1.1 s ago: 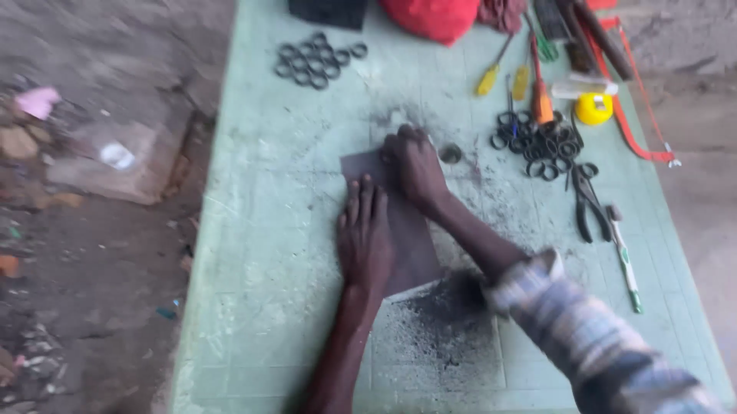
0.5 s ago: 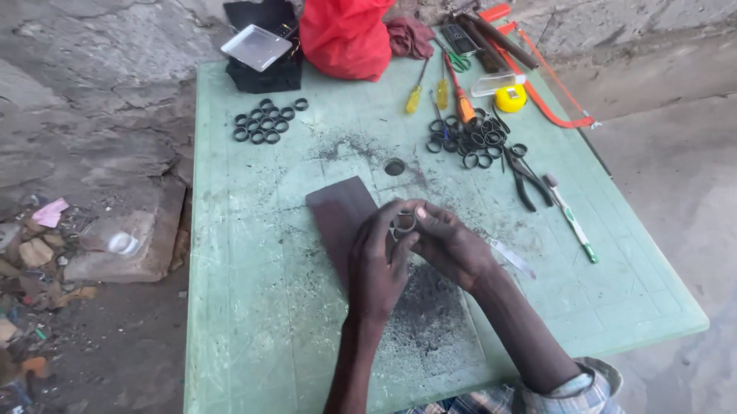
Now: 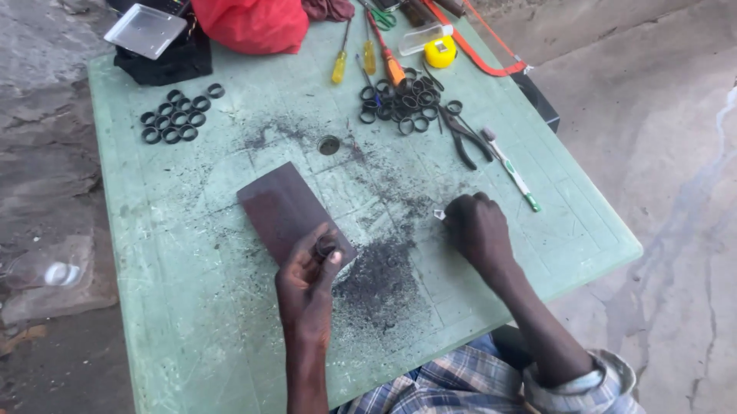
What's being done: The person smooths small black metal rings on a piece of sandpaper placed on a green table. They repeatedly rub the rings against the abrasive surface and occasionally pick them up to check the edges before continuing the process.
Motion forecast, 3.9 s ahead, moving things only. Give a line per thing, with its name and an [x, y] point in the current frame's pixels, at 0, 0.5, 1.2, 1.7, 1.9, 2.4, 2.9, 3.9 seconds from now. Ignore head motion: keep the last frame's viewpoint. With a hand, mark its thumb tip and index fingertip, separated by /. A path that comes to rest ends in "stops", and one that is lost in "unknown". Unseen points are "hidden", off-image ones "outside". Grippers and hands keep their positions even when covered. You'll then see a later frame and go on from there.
small black ring: [326, 246] [341, 252] [347, 252] [337, 249] [337, 249] [330, 248] stops
small silver blade: [441, 214] [395, 233] [357, 253] [354, 248] [351, 251] [348, 237] [341, 250] [338, 247]
left hand: [341, 256]/[324, 227] [356, 264]/[341, 233] [345, 256]/[346, 241] [339, 256]/[331, 236] [339, 258]/[336, 241] [316, 248]/[316, 223] [330, 258]/[331, 243] [319, 255]/[339, 247]
right hand: [456, 212]/[449, 220] [404, 244]/[399, 237] [367, 254]/[368, 265] [362, 257]/[368, 265] [358, 255]/[361, 265] [358, 243]/[363, 251] [355, 247]/[355, 254] [349, 235]/[347, 240]

